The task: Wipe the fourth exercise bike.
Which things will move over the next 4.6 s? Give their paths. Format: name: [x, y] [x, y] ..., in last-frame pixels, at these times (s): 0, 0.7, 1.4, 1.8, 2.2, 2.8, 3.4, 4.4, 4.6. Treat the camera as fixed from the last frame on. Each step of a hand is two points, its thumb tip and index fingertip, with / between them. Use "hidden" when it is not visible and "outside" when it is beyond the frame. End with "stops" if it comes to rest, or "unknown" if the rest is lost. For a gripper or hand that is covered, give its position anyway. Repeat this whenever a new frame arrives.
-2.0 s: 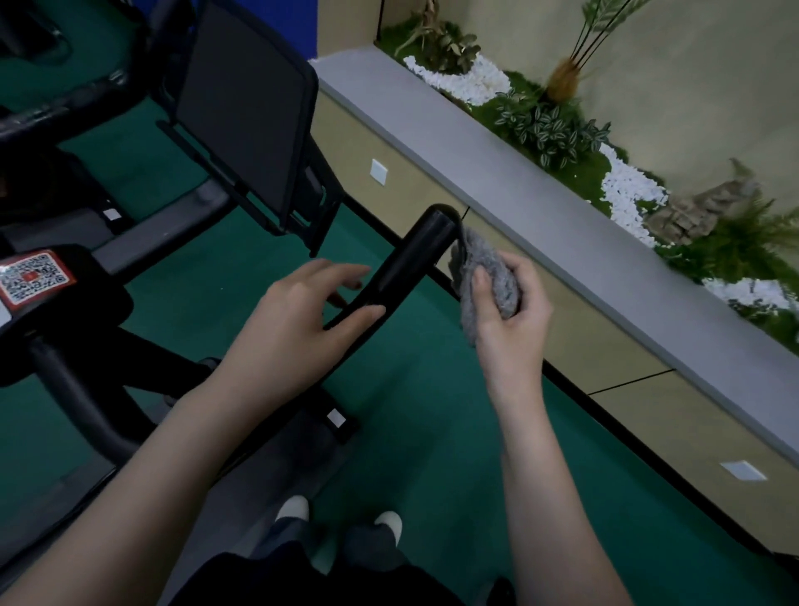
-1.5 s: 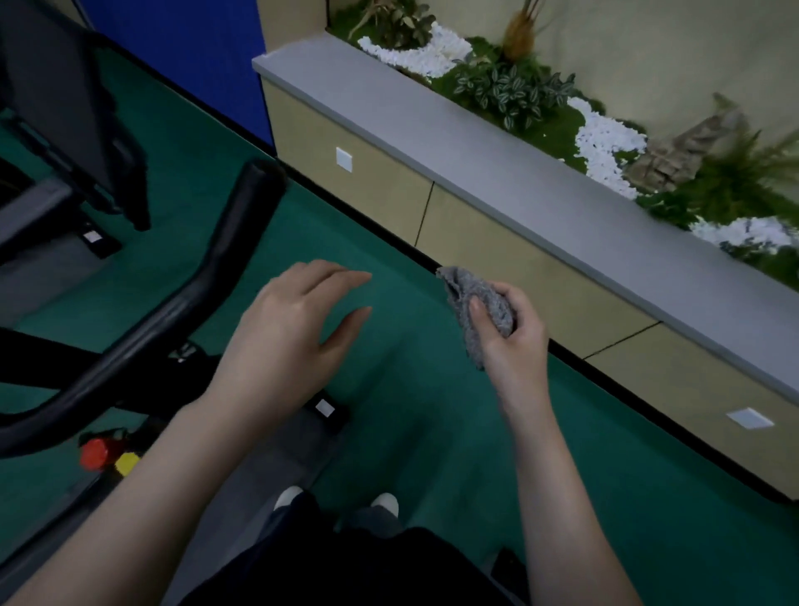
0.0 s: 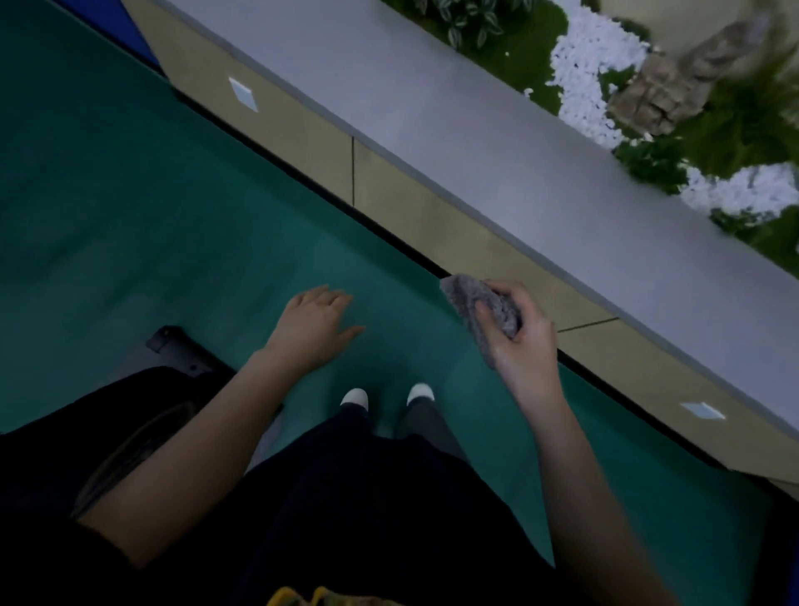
gray cleaning cloth: [479, 311] [474, 132] [166, 28] [54, 9] outside outside outside outside outside
left hand: [362, 325]/[350, 291] [368, 216]/[340, 200] [131, 134]/[98, 127] [65, 139]/[35, 145] outside outside outside outside outside
right hand: [479, 304]/[475, 288] [466, 127]/[460, 119] [160, 25]/[145, 12] [48, 7]/outside outside outside outside outside outside

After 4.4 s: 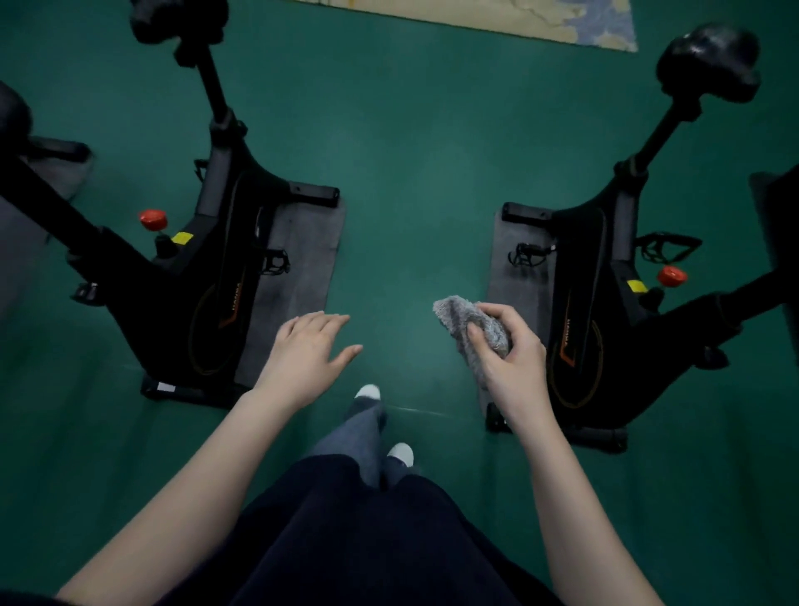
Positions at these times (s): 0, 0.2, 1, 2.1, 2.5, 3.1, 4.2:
gray cleaning cloth: [471, 329] [461, 279] [359, 115] [312, 36] [228, 38] [134, 59] outside
left hand: [358, 341]/[346, 308] [358, 304]/[344, 275] [306, 182]/[285, 172] [295, 129]/[262, 138] [228, 133]/[195, 148] [167, 146]/[136, 174] [102, 144]/[80, 185]
right hand: [467, 326]/[467, 311] [458, 276]/[458, 262] [358, 119]/[349, 105] [310, 39]/[303, 29] [226, 42]/[218, 34] [137, 64]/[126, 58] outside

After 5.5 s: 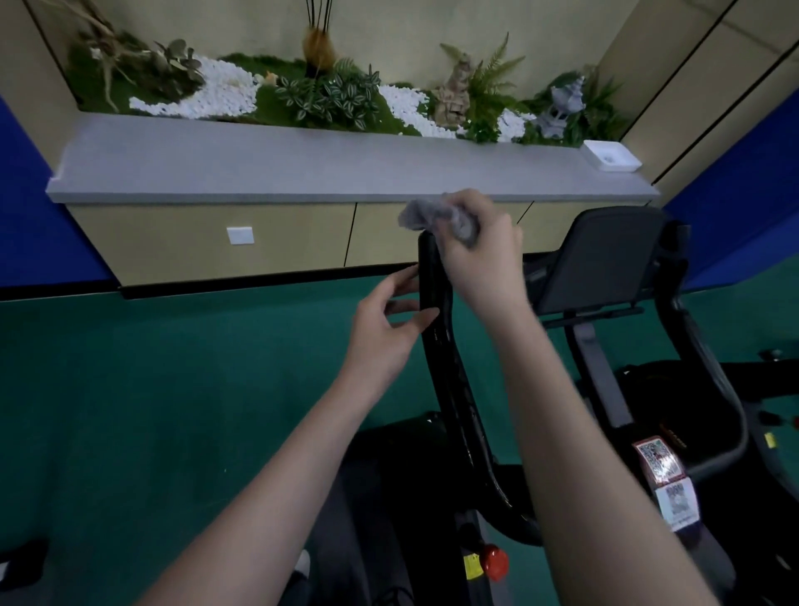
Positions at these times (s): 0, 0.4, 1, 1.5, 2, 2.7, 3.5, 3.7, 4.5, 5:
gray cleaning cloth: [439, 219] [449, 259] [450, 252] [451, 271] [424, 272] [429, 296] [460, 282] [458, 273] [458, 304] [462, 340]
left hand: [433, 312]/[425, 269] [429, 318]/[421, 266] [431, 318]/[421, 265] [430, 318]/[420, 269] [436, 321]/[423, 294] [433, 326]/[428, 299] [434, 329]/[430, 296] [434, 327]/[427, 295] [427, 342]/[428, 310] [428, 362]/[426, 312]
right hand: [446, 224]/[434, 216] [453, 281]/[446, 251] [462, 257]/[454, 231] [449, 270]/[447, 263] [410, 272]/[414, 269] [436, 291]/[433, 290] [457, 268]/[437, 261] [449, 249]/[429, 251] [455, 303]/[458, 294] [451, 344]/[452, 335]

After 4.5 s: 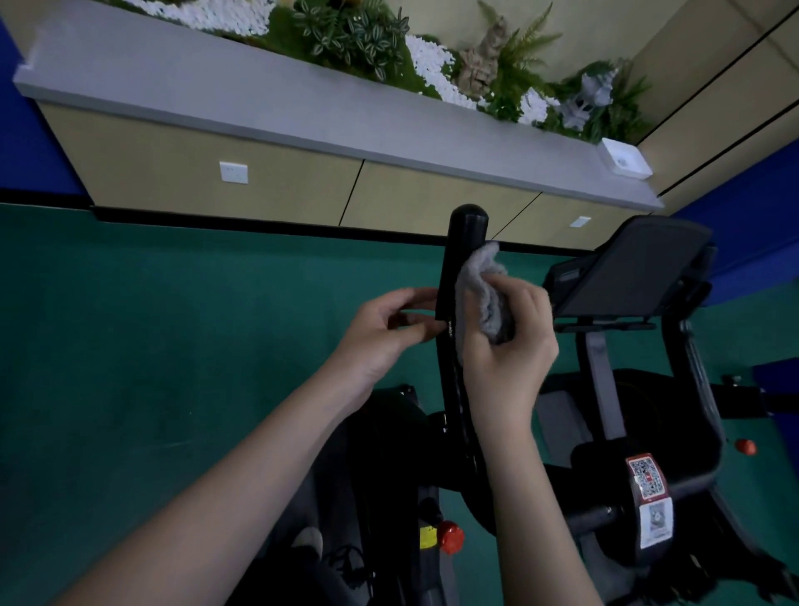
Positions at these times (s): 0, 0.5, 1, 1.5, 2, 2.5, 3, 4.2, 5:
gray cleaning cloth: [483, 295] [480, 333] [466, 326] [494, 361] [489, 340] [494, 371] [470, 356] [432, 349] [484, 403]
left hand: [440, 328]/[446, 294] [437, 349]/[444, 296] [437, 347]/[444, 295] [443, 348]/[445, 295] [442, 341]/[447, 296] [439, 327]/[446, 295] [430, 319]/[444, 298] [456, 381]/[449, 372] [415, 377]/[422, 354]
right hand: [480, 293]/[484, 284] [466, 335]/[470, 326] [451, 325]/[448, 315] [492, 346]/[481, 341] [478, 323]/[467, 320] [480, 356]/[472, 346] [461, 358]/[454, 343] [436, 345]/[412, 364] [485, 408]/[473, 389]

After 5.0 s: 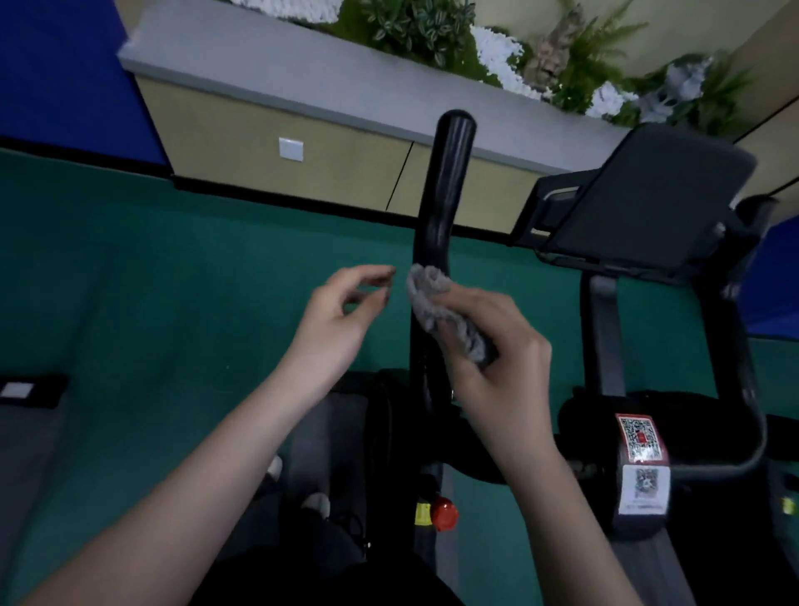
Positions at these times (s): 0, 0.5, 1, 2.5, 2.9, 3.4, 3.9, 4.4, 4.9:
gray cleaning cloth: [446, 312] [469, 317] [453, 325] [473, 368] [468, 383] [454, 478] [385, 385] [381, 361] [404, 445]
left hand: [386, 291]/[397, 269] [427, 262]/[440, 244] [479, 274]/[455, 282] [481, 275]/[443, 283] [476, 275]/[439, 281] stops
right hand: [448, 320]/[434, 295] [464, 302]/[458, 288] [454, 334]/[459, 311] [473, 368]/[467, 353] [462, 358]/[458, 367] [457, 488]/[476, 493] [396, 370]/[421, 400] [400, 340]/[407, 367] [420, 440]/[420, 458]

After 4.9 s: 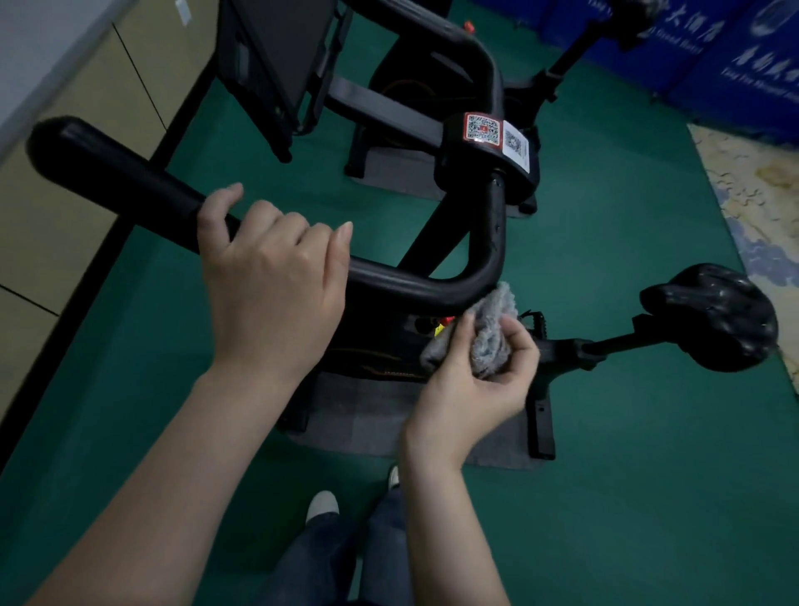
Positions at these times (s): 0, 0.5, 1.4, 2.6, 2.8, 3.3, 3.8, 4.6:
gray cleaning cloth: [479, 332] [497, 271] [473, 242] [521, 221] [509, 242] [483, 287] [516, 244] [462, 208]
left hand: [335, 215]/[307, 254] [387, 231]/[362, 275] [390, 227]/[363, 269] [439, 242]/[424, 292] [437, 242]/[423, 291] [438, 243]/[424, 288] [445, 237]/[426, 279] [441, 240]/[437, 291]
right hand: [473, 317]/[497, 319] [491, 283]/[488, 260] [480, 237]/[448, 237] [514, 234]/[526, 213] [492, 243]/[489, 232] [472, 269]/[459, 254] [508, 241]/[515, 230] [471, 195]/[438, 220]

